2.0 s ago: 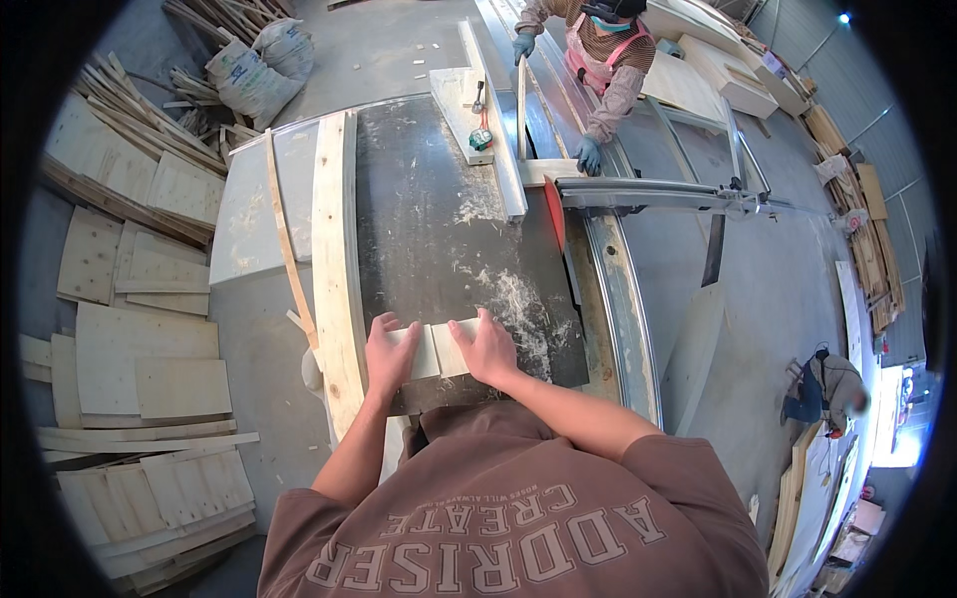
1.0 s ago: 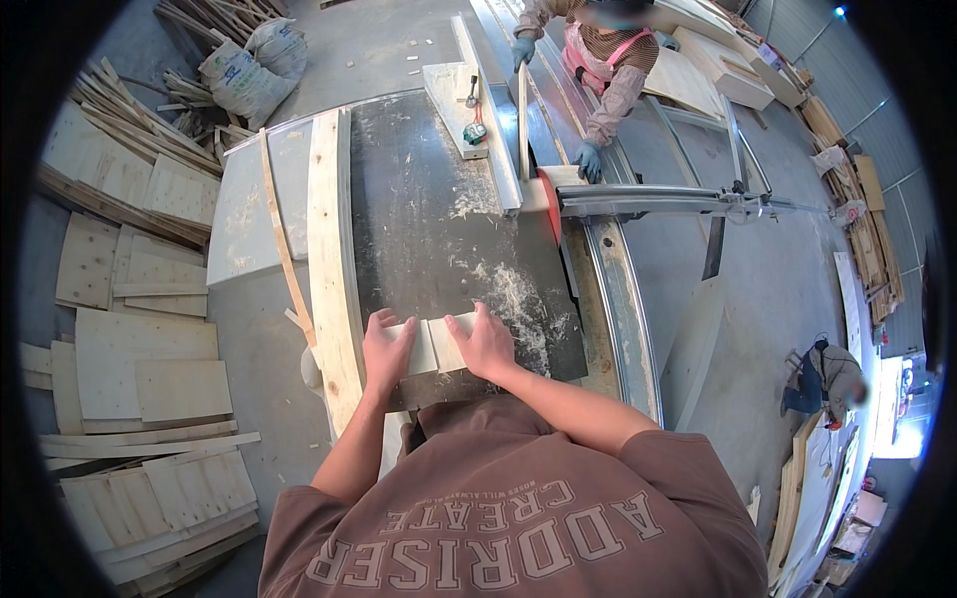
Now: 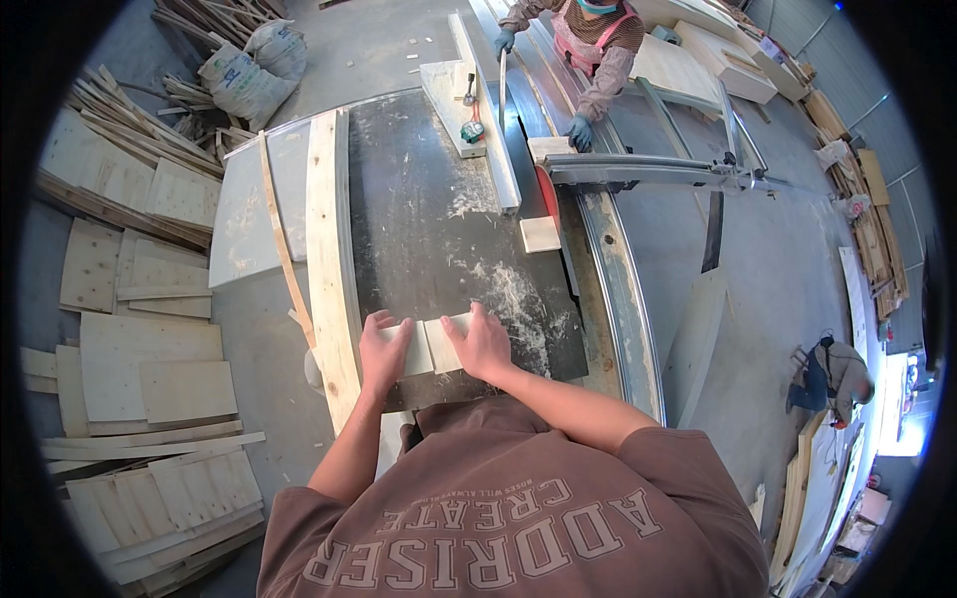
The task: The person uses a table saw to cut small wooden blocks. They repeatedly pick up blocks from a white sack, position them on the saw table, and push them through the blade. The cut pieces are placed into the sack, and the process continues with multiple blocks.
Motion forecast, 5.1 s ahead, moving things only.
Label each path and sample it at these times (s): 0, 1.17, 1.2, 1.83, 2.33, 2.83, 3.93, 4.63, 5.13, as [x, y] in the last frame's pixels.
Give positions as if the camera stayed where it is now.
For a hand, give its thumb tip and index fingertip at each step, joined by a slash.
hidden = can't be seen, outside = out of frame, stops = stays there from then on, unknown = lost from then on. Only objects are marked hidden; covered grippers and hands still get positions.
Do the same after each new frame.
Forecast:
square wooden block: [540, 233] [540, 233] [540, 233] [540, 233] [540, 233] [540, 233] [540, 233] [559, 302] [562, 287]
right hand: [444, 321]/[476, 309] [445, 321]/[477, 307] [445, 321]/[476, 307] [445, 321]/[477, 309] [445, 321]/[477, 308] [445, 321]/[477, 308] [445, 321]/[477, 309] [546, 316]/[583, 302] [548, 303]/[580, 292]

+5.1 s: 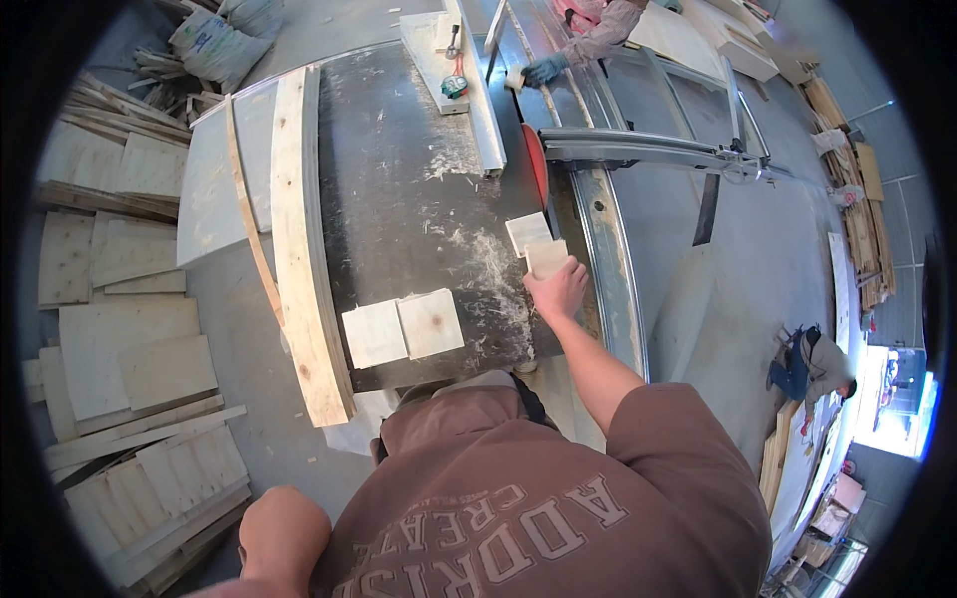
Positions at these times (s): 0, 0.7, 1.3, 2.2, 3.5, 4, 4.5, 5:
long wooden plank: [296, 247] [296, 247] [293, 226] [293, 225] [506, 118] [636, 106] [649, 109] [552, 98]
square wooden block: [547, 259] [537, 236] [432, 296] stops
square wooden block: [526, 232] [519, 244] [417, 308] stops
right hand: [532, 275]/[567, 264] [521, 258]/[556, 239] [458, 324]/[444, 258] [379, 389]/[380, 317] [543, 95]/[519, 102] [644, 84]/[620, 94] [663, 97]/[645, 107] [575, 324]/[569, 323]

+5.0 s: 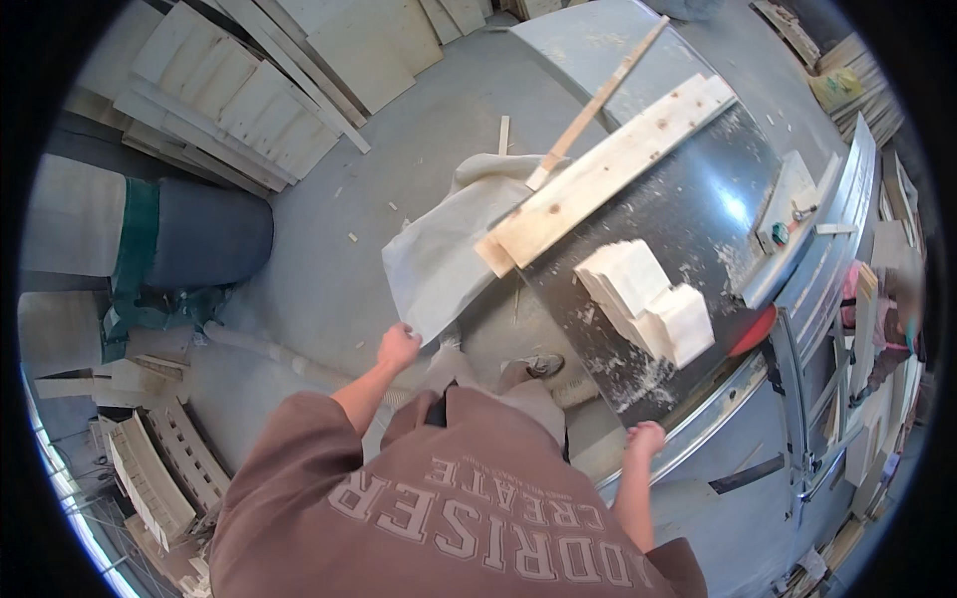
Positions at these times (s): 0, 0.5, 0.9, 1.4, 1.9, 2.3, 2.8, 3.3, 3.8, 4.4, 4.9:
white woven sack: [446, 251] [446, 251] [446, 251] [435, 218] [441, 262] [432, 274] [431, 295] [434, 317] [459, 328] [444, 331] [428, 332]
left hand: [416, 338]/[408, 332] [422, 363]/[416, 356] [421, 386]/[410, 376] [429, 381]/[417, 370] [453, 292]/[434, 275] [417, 291]/[420, 298] [397, 303]/[382, 283] [377, 245]/[380, 246] [418, 260]/[401, 247] [409, 248]/[393, 249] [401, 257]/[380, 258]
right hand: [644, 429]/[644, 424] [498, 342]/[498, 344] [492, 249]/[504, 250] [501, 250]/[507, 251] [391, 369]/[391, 366] [362, 379]/[361, 375] [443, 355]/[454, 339] [473, 353]/[500, 313] [665, 353]/[711, 310] [402, 328]/[431, 299] [610, 316]/[674, 255]

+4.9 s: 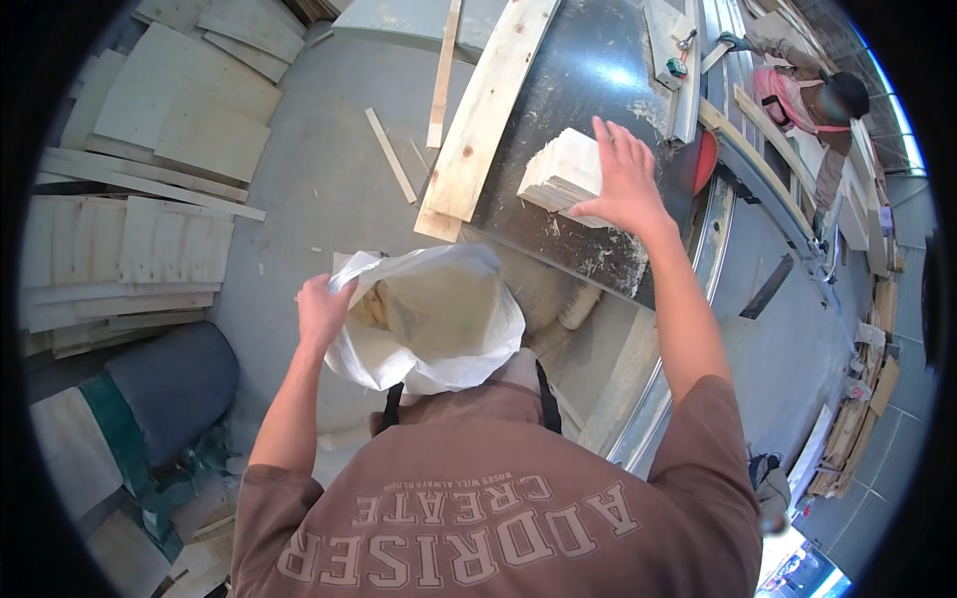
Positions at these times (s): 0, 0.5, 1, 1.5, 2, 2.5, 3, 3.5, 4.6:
white woven sack: [426, 318] [417, 324] [410, 324] [405, 322] [409, 319] [403, 318] [395, 320] [398, 317] [386, 318]
small stack of plywood squares: [621, 191] [491, 224] hidden hidden hidden hidden hidden hidden hidden
small stack of plywood squares: hidden [559, 170] [559, 170] [559, 170] [559, 170] [561, 166] [376, 315] hidden hidden
left hand: [352, 280]/[333, 294] [343, 268]/[328, 287] [332, 269]/[318, 292] [330, 272]/[317, 294] [329, 267]/[316, 286] [329, 275]/[317, 297] [329, 280]/[316, 301] [328, 280]/[313, 303] [321, 282]/[307, 305]
right hand: [574, 210]/[598, 121] [500, 272]/[502, 185] [461, 267]/[480, 205] [631, 218]/[641, 161] [379, 349]/[370, 294] [570, 199]/[572, 136] [394, 342]/[390, 287] [585, 227]/[612, 152] [483, 228]/[500, 172]

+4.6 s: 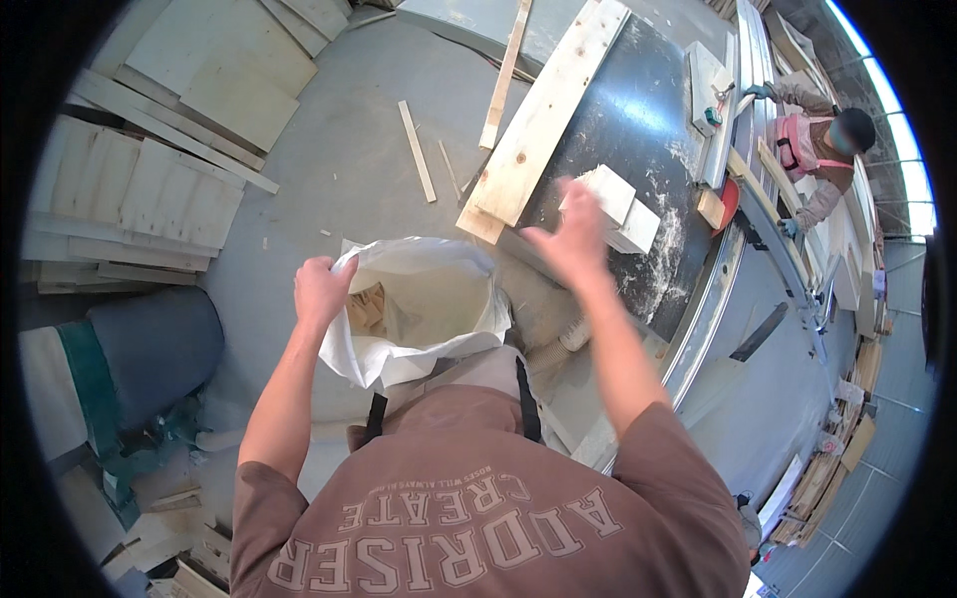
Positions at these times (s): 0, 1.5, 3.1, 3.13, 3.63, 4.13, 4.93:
white woven sack: [416, 309] [416, 301] [402, 304] [395, 304] [408, 303] stops
small stack of plywood squares: [604, 194] [586, 203] [464, 239] [438, 252] hidden hidden hidden
small stack of plywood squares: [637, 227] [637, 227] [637, 227] [637, 227] [629, 221] [493, 233] hidden
left hand: [354, 259]/[333, 281] [355, 261]/[336, 281] [343, 259]/[331, 282] [341, 257]/[329, 279] [339, 254]/[325, 278] [339, 256]/[326, 280] [335, 263]/[321, 284]
right hand: [532, 238]/[559, 187] [586, 222]/[597, 169] [451, 273]/[483, 217] [428, 286]/[457, 232] [616, 255]/[649, 192] [489, 272]/[519, 211] [617, 254]/[637, 203]

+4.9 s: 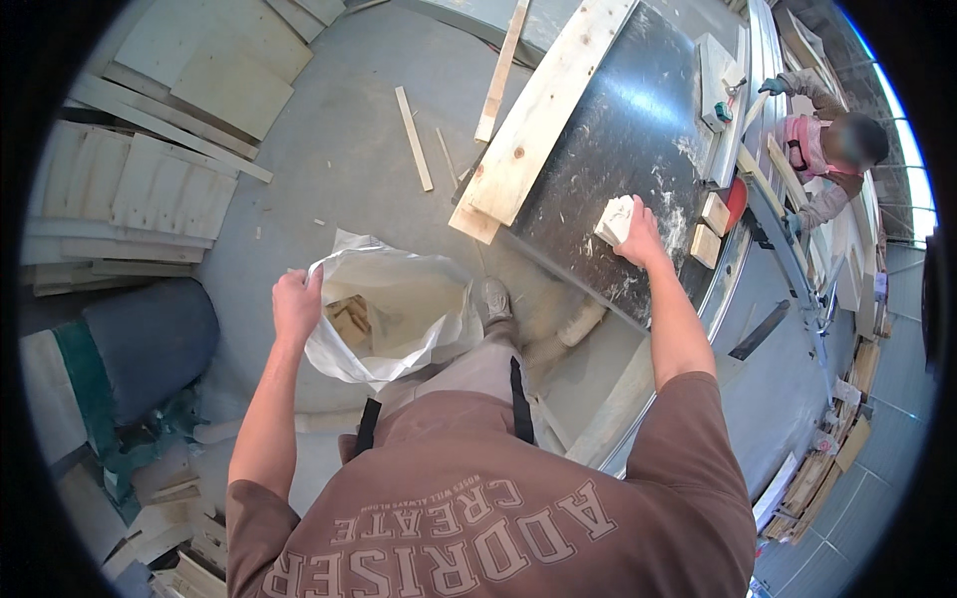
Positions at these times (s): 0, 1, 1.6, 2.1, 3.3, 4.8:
white woven sack: [393, 311] [362, 324] [311, 291] [406, 236] stops
tan wooden block: [706, 245] [706, 245] [706, 245] [676, 297] [683, 234] hidden
tan wooden block: [716, 214] [716, 214] [716, 214] [716, 214] [681, 227] hidden
tan wooden block: hidden hidden [735, 234] [735, 234] [735, 234] [627, 215]
left hand: [319, 269]/[307, 291] [263, 284]/[265, 303] [211, 288]/[209, 298] [471, 249]/[450, 218] [670, 251]/[655, 232] [555, 208]/[551, 223]
right hand: [615, 250]/[637, 197] [407, 384]/[403, 349] [377, 349]/[375, 334] [650, 296]/[689, 307] [651, 254]/[694, 248] [587, 237]/[605, 199]

